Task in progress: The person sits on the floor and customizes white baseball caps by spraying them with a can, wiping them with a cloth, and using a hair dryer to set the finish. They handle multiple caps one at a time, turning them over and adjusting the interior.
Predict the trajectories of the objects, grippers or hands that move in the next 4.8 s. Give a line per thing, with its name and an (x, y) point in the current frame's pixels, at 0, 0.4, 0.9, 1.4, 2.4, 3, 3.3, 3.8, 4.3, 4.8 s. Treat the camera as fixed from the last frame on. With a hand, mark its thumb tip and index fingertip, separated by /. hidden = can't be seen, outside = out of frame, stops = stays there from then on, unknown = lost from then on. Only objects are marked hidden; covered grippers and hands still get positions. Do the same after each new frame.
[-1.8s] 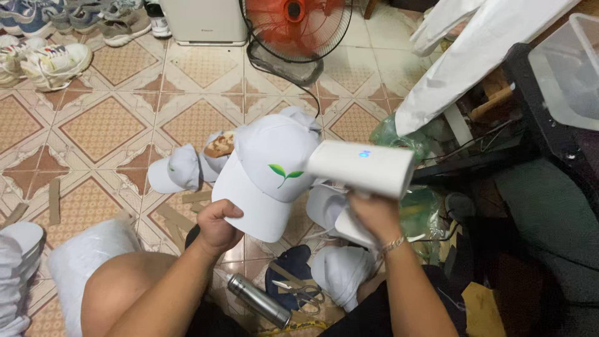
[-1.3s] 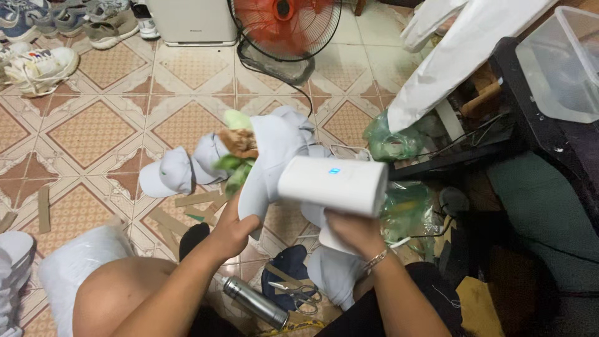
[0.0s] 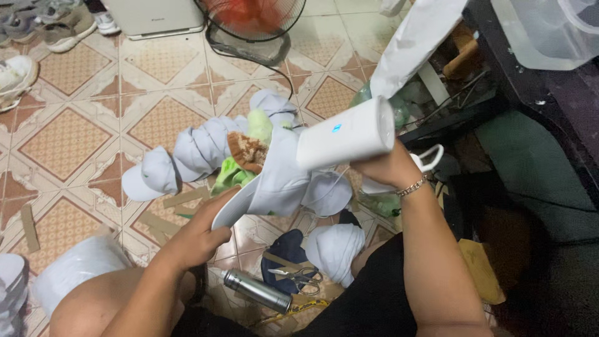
white baseball cap with green sprout logo: (273, 178) (265, 186) (274, 200) (285, 230) (248, 181) (236, 151) (233, 139) (237, 143) (241, 153) (238, 148)
white handheld dryer / steamer: (346, 137) (335, 169) (346, 156) (349, 148) (355, 126) (330, 124) (314, 146) (305, 155) (336, 142) (318, 137)
green watermelon plush toy: (245, 154) (243, 156) (255, 169) (273, 181) (213, 134) (189, 148) (181, 146) (186, 154) (187, 167) (192, 155)
left hand: (227, 231)/(240, 189) (221, 235)/(240, 192) (225, 248)/(246, 206) (212, 257)/(252, 223) (192, 206)/(223, 182) (196, 188)/(213, 151) (202, 169)/(217, 149) (216, 172)/(229, 155) (216, 170)/(228, 154) (252, 181)/(243, 159)
right hand: (349, 165)/(346, 142) (351, 164)/(351, 137) (351, 156)/(348, 146) (361, 175)/(352, 157) (356, 156)/(356, 134) (326, 156)/(331, 139) (300, 177)/(305, 170) (292, 185)/(296, 180) (313, 174)/(321, 169) (307, 172)/(311, 165)

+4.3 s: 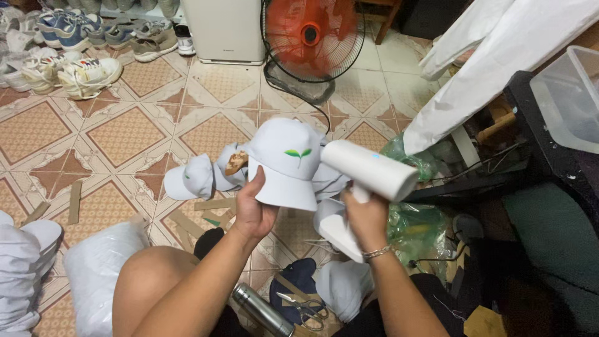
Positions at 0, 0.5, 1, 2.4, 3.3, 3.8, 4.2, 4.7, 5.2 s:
white baseball cap with green sprout logo: (285, 161) (284, 156) (277, 151) (213, 136) (214, 137) (282, 162) (295, 169) stops
white handheld dryer / steamer: (369, 171) (353, 163) (330, 176) (284, 225) stops
silver spray can: (263, 312) (263, 312) (263, 312) (263, 312) (287, 230) (370, 229) (369, 209) (357, 212) (356, 220)
green watermelon plush toy: (237, 163) (244, 153) (243, 154) hidden (165, 144) (238, 146) (256, 156) (266, 147) (264, 145)
left hand: (262, 171)/(273, 160) (290, 188)/(285, 167) (292, 189)/(282, 165) (169, 148)/(193, 139) (223, 162)/(215, 141) (261, 195)/(273, 165) (265, 198)/(280, 168) (266, 199)/(284, 170) (266, 199)/(283, 172)
right hand: (344, 194)/(351, 192) (338, 192)/(343, 187) (325, 197)/(325, 186) (295, 226)/(298, 216) (283, 231)/(280, 210) (375, 212)/(402, 175) (360, 192)/(392, 172) (336, 195)/(357, 167) (336, 195)/(356, 166)

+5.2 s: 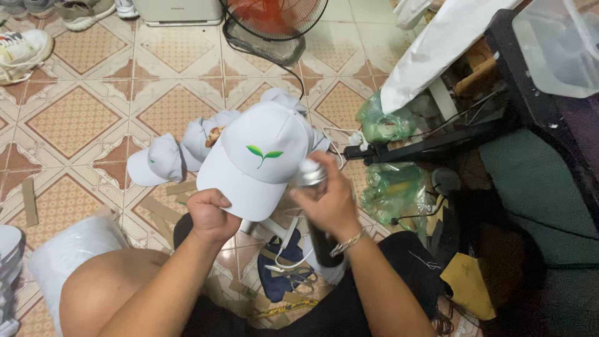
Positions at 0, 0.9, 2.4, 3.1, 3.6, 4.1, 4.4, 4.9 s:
white baseball cap with green sprout logo: (256, 159) (263, 158) (198, 145) (219, 149) (295, 290) outside (314, 317) (328, 167)
silver spray can: (319, 213) (316, 194) (289, 239) (257, 273) stops
green watermelon plush toy: (213, 137) (217, 140) (138, 155) (158, 159) (222, 332) outside outside (269, 307)
left hand: (223, 197)/(240, 163) (263, 208)/(258, 182) (205, 174)/(203, 170) (232, 184)/(225, 162) outside/(277, 322) outside outside (306, 265)/(294, 248)
right hand: (299, 185)/(317, 152) (295, 182)/(308, 151) (276, 221)/(287, 195) (261, 219)/(281, 193) (329, 280)/(320, 263) outside/(306, 318) (352, 281)/(352, 265) (359, 217)/(357, 193)

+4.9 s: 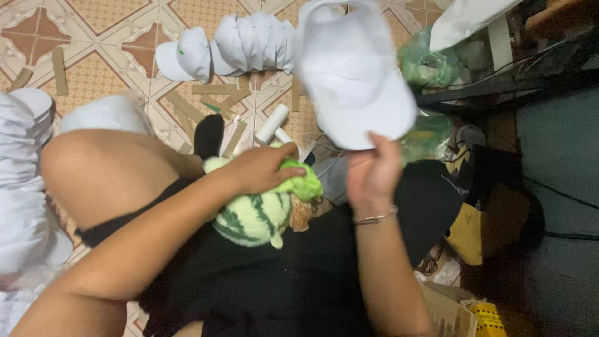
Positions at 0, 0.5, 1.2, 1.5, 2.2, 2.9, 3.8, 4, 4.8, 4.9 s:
white baseball cap with green sprout logo: (354, 75) (211, 20) (195, 22) (231, 16) (290, 209) (290, 219) (282, 217) (287, 219) (292, 211) (293, 213)
green watermelon plush toy: (262, 204) (292, 153) (277, 156) (277, 156) hidden hidden hidden hidden hidden hidden
brown cardboard strip: (296, 93) (296, 93) (308, 91) (340, 65) hidden hidden (262, 230) (263, 236) (283, 226) (285, 228)
left hand: (306, 171)/(298, 157) (212, 49)/(215, 59) (216, 50)/(212, 60) (232, 53)/(236, 62) (248, 269)/(259, 246) (266, 257)/(287, 237) (256, 249)/(248, 243) (258, 248)/(248, 243) (265, 221)/(255, 212) (266, 225)/(257, 216)
right hand: (373, 135)/(376, 113) (283, 118)/(283, 114) (297, 100)/(299, 99) (327, 74)/(345, 58) (377, 241)/(362, 239) (280, 250)/(278, 241) (278, 230)/(268, 216) (282, 237)/(272, 226) (293, 253)/(298, 219) (293, 253)/(299, 219)

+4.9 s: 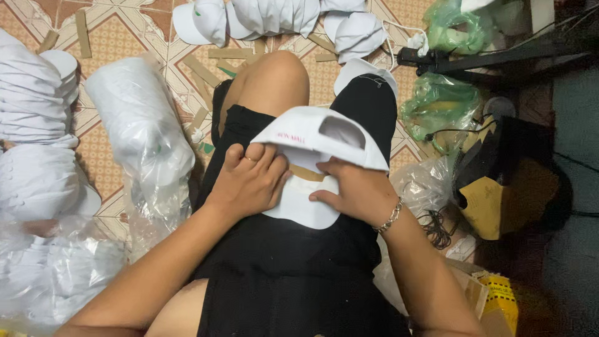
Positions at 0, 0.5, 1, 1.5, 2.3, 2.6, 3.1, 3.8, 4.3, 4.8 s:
white baseball cap with green sprout logo: (314, 161) (312, 163) (313, 159) (310, 165) (310, 159) (309, 164) (299, 175) (306, 174) (303, 166) (271, 169)
left hand: (287, 170)/(279, 161) (285, 172)/(277, 167) (277, 162)/(243, 128) (274, 167)/(258, 122) (274, 160)/(265, 125) (268, 151)/(277, 116) (257, 161)/(283, 147) (274, 188)/(279, 162) (297, 193)/(299, 170) (334, 177)/(325, 147)
right hand: (313, 200)/(319, 170) (307, 188)/(316, 182) (308, 185)/(308, 170) (321, 186)/(304, 164) (333, 177)/(342, 170) (350, 170)/(358, 160) (349, 178)/(328, 169) (304, 221)/(301, 194) (309, 204)/(307, 195) (349, 207)/(352, 171)

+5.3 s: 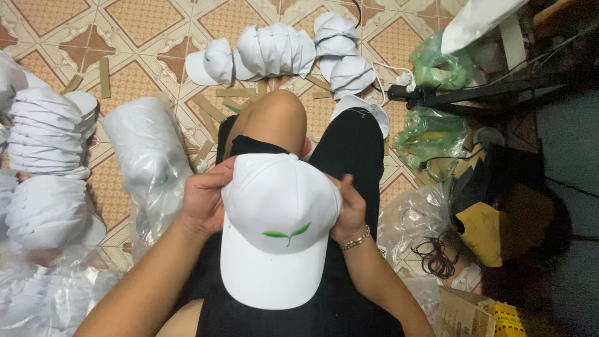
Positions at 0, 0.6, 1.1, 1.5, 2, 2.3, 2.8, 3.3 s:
white baseball cap with green sprout logo: (278, 225) (298, 231) (304, 213) (312, 194) (324, 191) (320, 189) (315, 168) (286, 200)
left hand: (229, 167)/(256, 157) (229, 165)/(271, 165) (230, 183)/(270, 177) (262, 206)/(258, 190) (226, 175)/(226, 177) (201, 165)/(181, 134) (255, 173)/(252, 154) (224, 138)/(237, 138)
right hand: (349, 173)/(304, 168) (363, 198)/(329, 179) (365, 196)/(328, 180) (361, 180)/(328, 167) (367, 180)/(333, 167) (368, 177)/(338, 159) (374, 168)/(348, 146) (352, 167)/(316, 156)

